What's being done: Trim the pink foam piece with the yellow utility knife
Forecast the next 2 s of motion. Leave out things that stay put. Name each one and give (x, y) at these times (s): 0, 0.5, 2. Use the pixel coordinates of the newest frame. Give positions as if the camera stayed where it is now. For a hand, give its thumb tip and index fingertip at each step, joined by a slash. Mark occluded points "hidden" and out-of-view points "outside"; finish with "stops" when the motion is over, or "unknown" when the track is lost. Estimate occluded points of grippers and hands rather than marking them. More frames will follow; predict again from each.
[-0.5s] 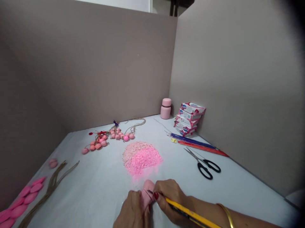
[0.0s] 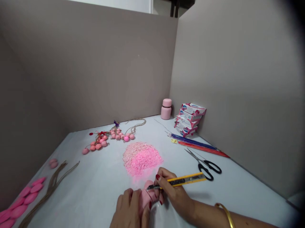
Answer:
yellow utility knife: (177, 181) (178, 189) (176, 211)
right hand: (157, 175)/(160, 185) (156, 187)/(157, 197) (151, 195)/(158, 201)

